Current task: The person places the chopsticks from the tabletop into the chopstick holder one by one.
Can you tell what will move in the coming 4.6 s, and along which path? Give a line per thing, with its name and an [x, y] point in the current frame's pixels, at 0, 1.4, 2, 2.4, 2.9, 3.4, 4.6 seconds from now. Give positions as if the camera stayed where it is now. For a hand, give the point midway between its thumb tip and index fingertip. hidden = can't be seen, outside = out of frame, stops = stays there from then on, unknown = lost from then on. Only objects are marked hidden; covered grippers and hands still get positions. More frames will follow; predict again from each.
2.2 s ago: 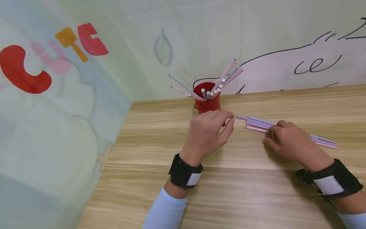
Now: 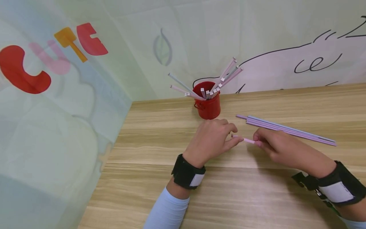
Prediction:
pink chopstick: [273, 148] [232, 121] [209, 112] [199, 107] [198, 104] [202, 101] hidden
left hand: [231, 136] [211, 106] [188, 104] [184, 106] [187, 103] [193, 99] [209, 111]

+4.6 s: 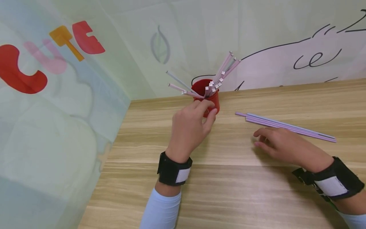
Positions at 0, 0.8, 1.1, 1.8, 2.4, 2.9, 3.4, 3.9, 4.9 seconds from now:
purple chopstick: [290, 130] [290, 130] [291, 133] [294, 147] [288, 147] [280, 145] [274, 145] [267, 139] [219, 114]
left hand: [207, 109] [215, 115] [216, 115] [219, 117] [221, 120] [224, 126] [226, 134] [227, 127] [210, 101]
right hand: [246, 140] [256, 135] [256, 135] [256, 142] [253, 143] [250, 141] [246, 139] [244, 137] [244, 141]

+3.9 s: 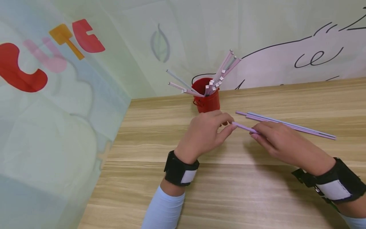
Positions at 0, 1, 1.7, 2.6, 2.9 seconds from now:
purple chopstick: [268, 138] [219, 113] [200, 97] [200, 94] [202, 94]
left hand: [227, 126] [210, 100] [184, 94] [187, 94] [189, 94]
right hand: [244, 136] [244, 140] [250, 145] stops

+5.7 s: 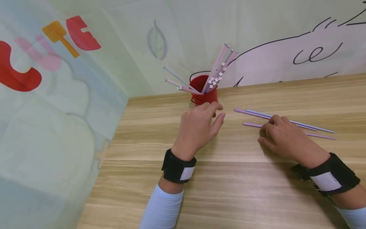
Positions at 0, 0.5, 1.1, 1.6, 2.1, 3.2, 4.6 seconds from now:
purple chopstick: [289, 131] [289, 133] [289, 142] [274, 143] [265, 143] [228, 117] [190, 98]
left hand: [215, 112] [216, 113] [221, 119] [225, 124] [226, 129] [204, 99] [173, 98]
right hand: [254, 135] [255, 134] [253, 139] [247, 138] [241, 135] [239, 139] [259, 128]

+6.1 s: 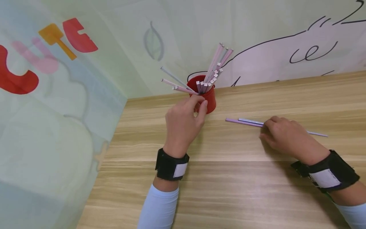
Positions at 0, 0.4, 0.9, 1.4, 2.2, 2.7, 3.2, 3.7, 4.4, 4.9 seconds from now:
purple chopstick: hidden [269, 137] [265, 137] [260, 133] [258, 132] [253, 128] [221, 120] [198, 105] [183, 97] [189, 92]

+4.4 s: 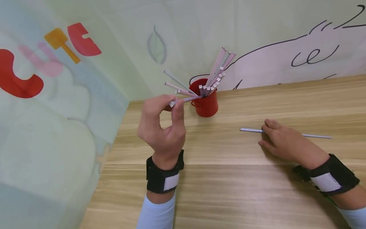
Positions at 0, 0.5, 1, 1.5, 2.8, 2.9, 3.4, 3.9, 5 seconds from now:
light blue chopstick: [285, 133] [286, 134] [286, 133] [286, 137] [273, 137] [271, 138] [261, 137] [245, 127] [190, 103]
left hand: [171, 99] [181, 96] [198, 95] [204, 101] [222, 124] [223, 125] [227, 126] [220, 112] [172, 101]
right hand: [252, 134] [253, 135] [254, 135] [257, 135] [251, 136] [249, 136] [243, 133] [240, 135] [236, 136]

